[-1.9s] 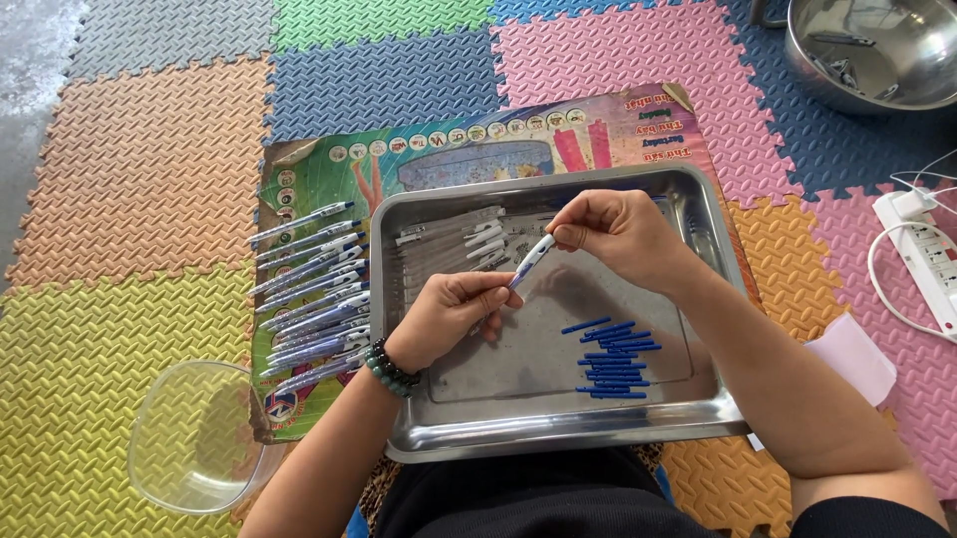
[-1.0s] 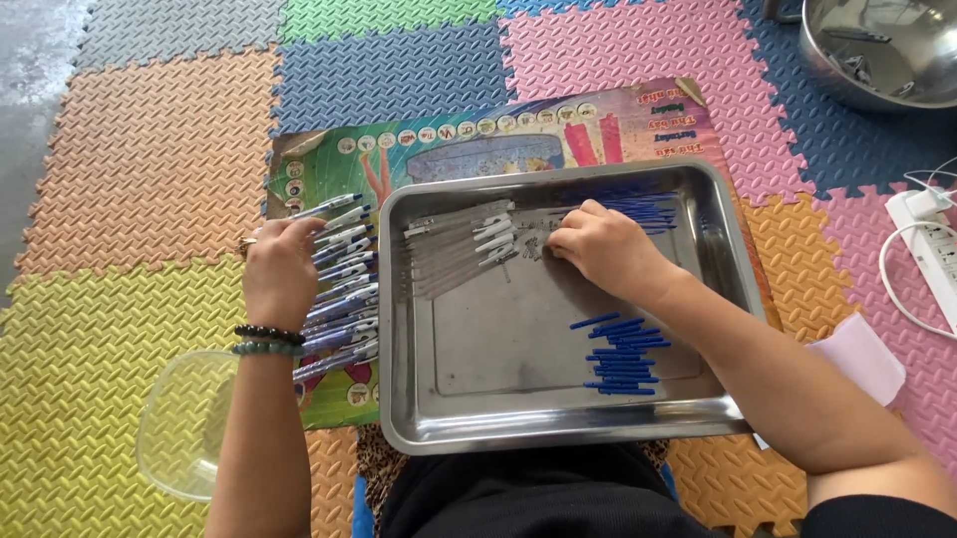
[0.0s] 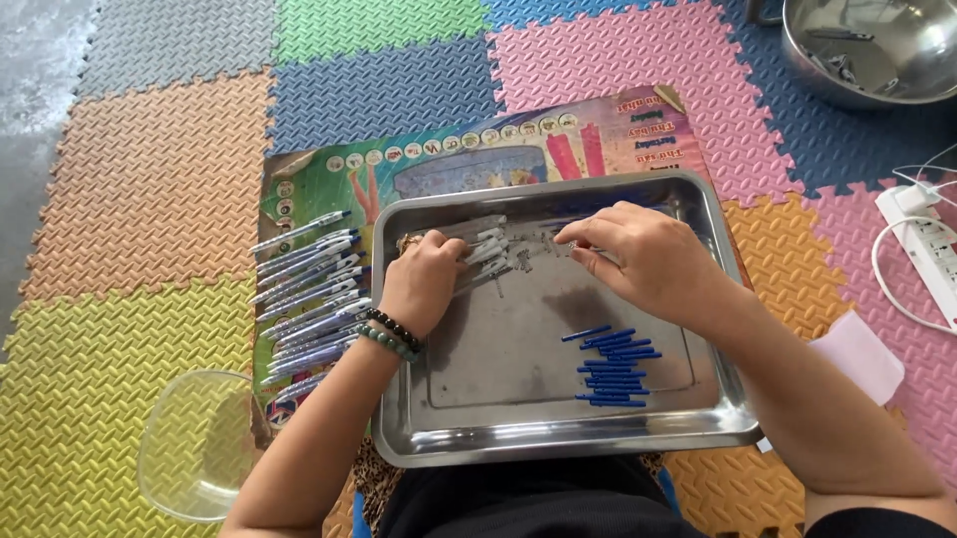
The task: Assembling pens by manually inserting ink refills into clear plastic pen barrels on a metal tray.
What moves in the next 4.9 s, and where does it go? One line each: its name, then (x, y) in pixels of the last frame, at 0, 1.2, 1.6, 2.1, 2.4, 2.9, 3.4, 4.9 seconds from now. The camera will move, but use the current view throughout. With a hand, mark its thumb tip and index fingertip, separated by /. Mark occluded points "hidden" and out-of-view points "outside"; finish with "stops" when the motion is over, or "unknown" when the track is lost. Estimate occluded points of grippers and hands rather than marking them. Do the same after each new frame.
clear pen barrel with white clip: (461, 251) (489, 288) (491, 288) (497, 297) (498, 296) (492, 291) (487, 283) (483, 274)
thin blue ink refill: hidden (603, 256) (614, 249) (574, 239) (559, 246) hidden hidden hidden
left hand: (460, 267)/(461, 253) (492, 298)/(494, 270) (497, 297)/(496, 270) (503, 303)/(505, 272) (501, 306)/(505, 274) (494, 299)/(498, 268) (490, 286)/(492, 254) (484, 274)/(482, 241)
right hand: (572, 254)/(568, 239) (613, 260)/(612, 238) (613, 246)/(622, 243) (571, 241)/(573, 232) (552, 247)/(551, 239) (501, 227)/(486, 212) (562, 252)/(565, 243) (638, 222)/(646, 215)

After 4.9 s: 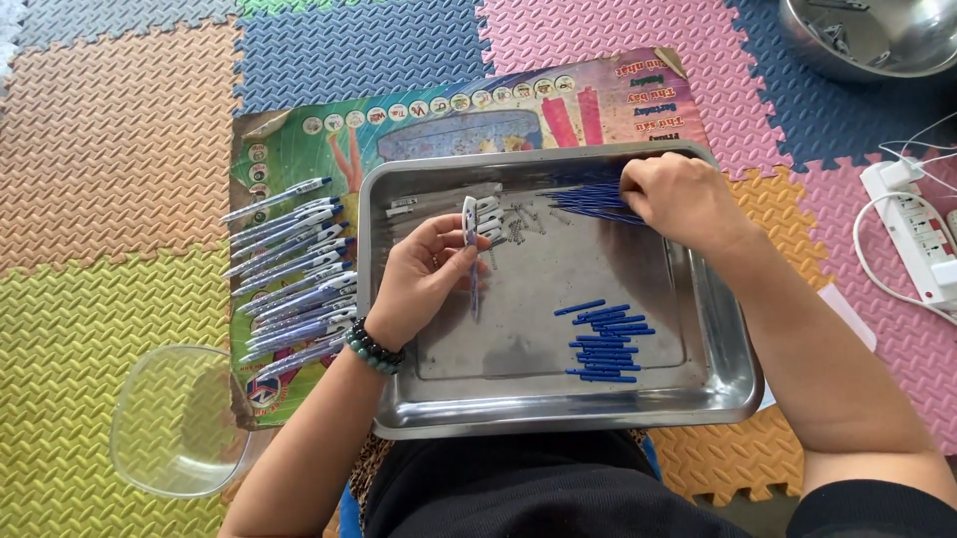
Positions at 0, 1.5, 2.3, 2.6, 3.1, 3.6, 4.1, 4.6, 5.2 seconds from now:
clear pen barrel with white clip: (473, 253) (474, 259) (484, 268) (487, 266) (477, 252) (479, 250) (481, 251) (484, 257) (382, 203)
bunch of short blue tubes: (606, 342) (569, 254) stops
left hand: (474, 253)/(471, 218) (477, 263)/(480, 229) (489, 277)/(496, 242) (490, 278)/(498, 244) (480, 259)/(491, 237) (478, 257)/(491, 243) (483, 261)/(493, 245) (486, 265)/(497, 245) (389, 223)/(405, 191)
right hand: (631, 200)/(639, 192) (564, 262)/(573, 256) (543, 225)/(540, 214) (535, 222)/(533, 215) (543, 206)/(531, 196) (534, 218)/(527, 215) (519, 232)/(528, 236) (525, 225)/(536, 262) (560, 207)/(571, 205)

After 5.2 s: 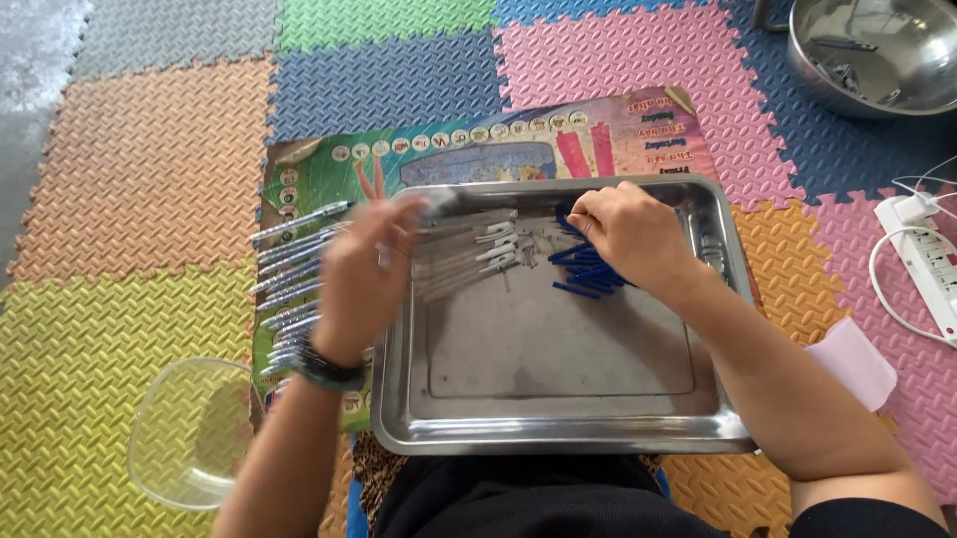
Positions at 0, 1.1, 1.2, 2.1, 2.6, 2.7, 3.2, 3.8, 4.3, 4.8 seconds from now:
clear pen barrel with white clip: (401, 212) (313, 210) hidden hidden hidden hidden hidden hidden hidden hidden
clear pen barrel with white clip: hidden hidden hidden (474, 242) (514, 256) (514, 258) (518, 243) (497, 229) (486, 237) (490, 260)
left hand: (407, 232)/(423, 202) (332, 209)/(338, 185) (382, 199)/(386, 179) (464, 228)/(487, 215) (509, 271)/(509, 249) (507, 273)/(508, 248) (521, 255)/(532, 222) (499, 219)/(509, 198) (485, 230)/(494, 210) (493, 251)/(502, 230)
right hand: (574, 219)/(584, 217) (567, 228)/(572, 223) (567, 225)/(572, 219) (575, 205)/(571, 198) (551, 211)/(553, 205) (550, 212)/(551, 207) (575, 184)/(577, 166) (596, 189)/(590, 164) (643, 220)/(646, 214) (634, 222)/(639, 214)

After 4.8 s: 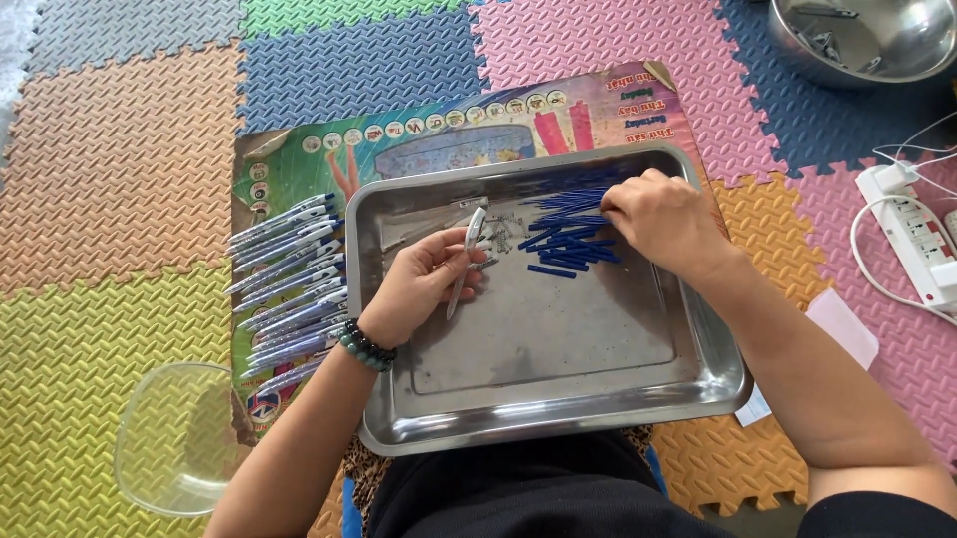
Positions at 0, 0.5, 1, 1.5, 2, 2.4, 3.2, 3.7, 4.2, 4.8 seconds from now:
clear pen barrel with white clip: (464, 262) (469, 265) (471, 265) (475, 265) (484, 263) (470, 259) (460, 265) (462, 275) (467, 270) (465, 259)
thin blue ink refill: hidden (580, 220) (578, 211) (555, 219) (529, 207) hidden hidden hidden hidden hidden
short blue plastic tube: hidden hidden hidden hidden hidden hidden (526, 206) (518, 215) (507, 226) (516, 217)
left hand: (466, 253)/(475, 231) (471, 261)/(480, 238) (473, 265)/(483, 240) (473, 269)/(486, 242) (476, 274)/(491, 245) (466, 261)/(472, 211) (456, 262)/(442, 200) (456, 271)/(449, 214) (471, 278)/(480, 240) (469, 265)/(479, 243)
right hand: (609, 217)/(614, 209) (606, 220)/(609, 211) (602, 211)/(607, 207) (578, 213)/(577, 205) (548, 176)/(543, 176) (595, 224)/(595, 213) (543, 212)/(541, 200) (530, 192)/(531, 187) (521, 205)/(523, 211) (536, 204)/(527, 200)

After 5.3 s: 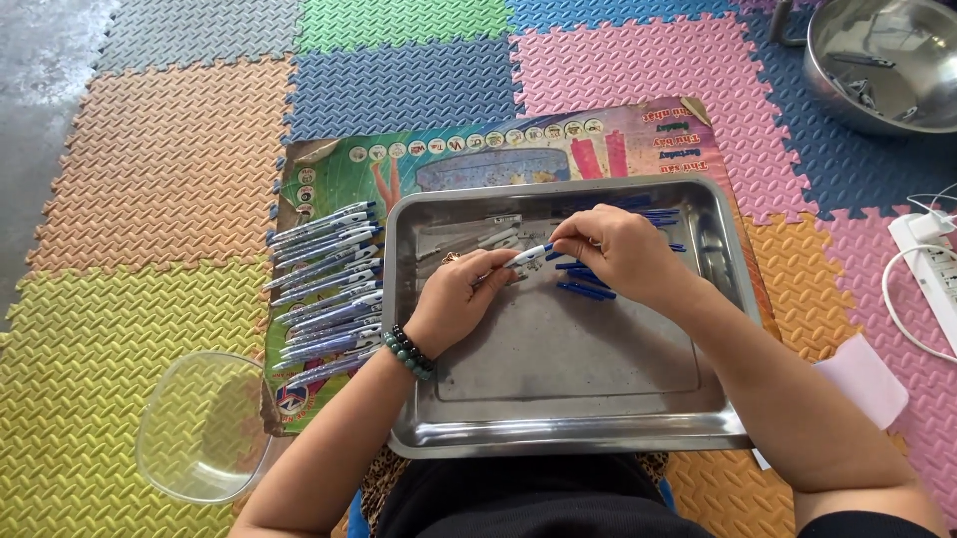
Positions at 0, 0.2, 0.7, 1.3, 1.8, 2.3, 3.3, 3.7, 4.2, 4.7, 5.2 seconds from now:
clear pen barrel with white clip: (508, 266) (509, 265) (516, 258) (336, 198) (320, 216) hidden hidden hidden hidden hidden hidden
clear pen barrel with white clip: hidden hidden hidden hidden hidden hidden (502, 224) (470, 227) (513, 276) (517, 282) (495, 286)
left hand: (507, 270)/(518, 251) (506, 270)/(520, 252) (503, 267)/(514, 254) (358, 207)/(381, 181) (330, 220)/(327, 208) (325, 211)/(312, 184) (493, 243)/(487, 218) (504, 235)/(470, 191) (533, 269)/(528, 242) (539, 278)/(536, 250) (508, 260)/(509, 223)
right hand: (560, 243)/(555, 243) (558, 245)/(553, 242) (566, 237)/(566, 232) (581, 234)/(577, 222) (537, 253)/(529, 244) (553, 263)/(561, 254) (557, 234)/(556, 224) (533, 261)/(528, 250) (542, 236)/(542, 223) (540, 245)/(537, 240) (617, 238)/(611, 220)

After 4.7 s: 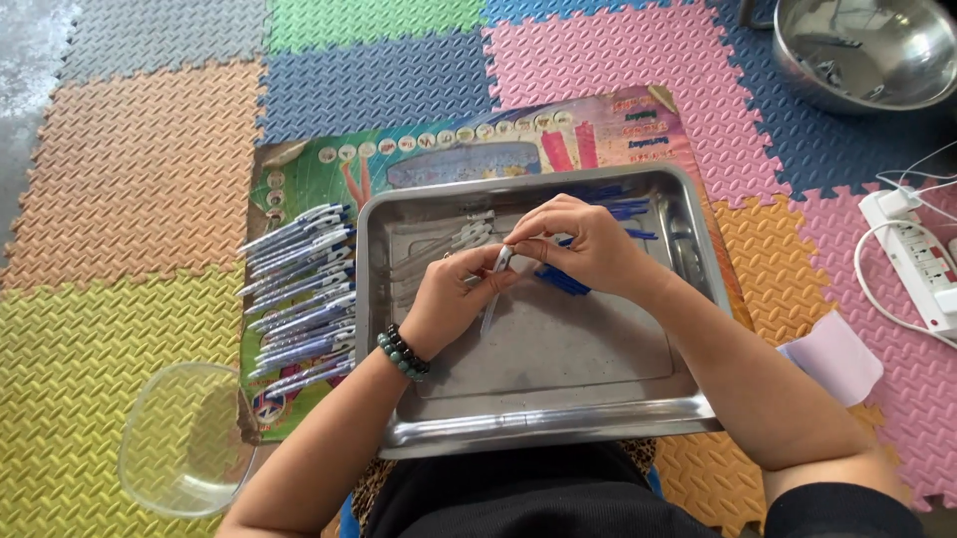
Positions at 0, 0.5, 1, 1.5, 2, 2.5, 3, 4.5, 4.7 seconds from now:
clear pen barrel with white clip: (495, 284) (474, 288) (478, 289) (484, 289) (491, 294) (488, 288) (490, 287) (495, 263) (502, 253)
thin blue ink refill: hidden hidden (583, 226) (539, 234) (521, 251) hidden hidden hidden hidden
left hand: (517, 278)/(512, 250) (485, 262)/(485, 225) (484, 265)/(491, 228) (493, 269)/(498, 236) (501, 284)/(511, 254) (492, 279)/(503, 228) (495, 288)/(507, 239) (498, 269)/(508, 236) (493, 271)/(500, 247)
right hand: (515, 246)/(512, 241) (595, 235)/(588, 217) (588, 224)/(593, 218) (536, 230)/(539, 227) (529, 242)/(522, 237) (560, 276)/(567, 260) (533, 237)/(532, 227) (534, 226)/(533, 221) (544, 210)/(540, 207)

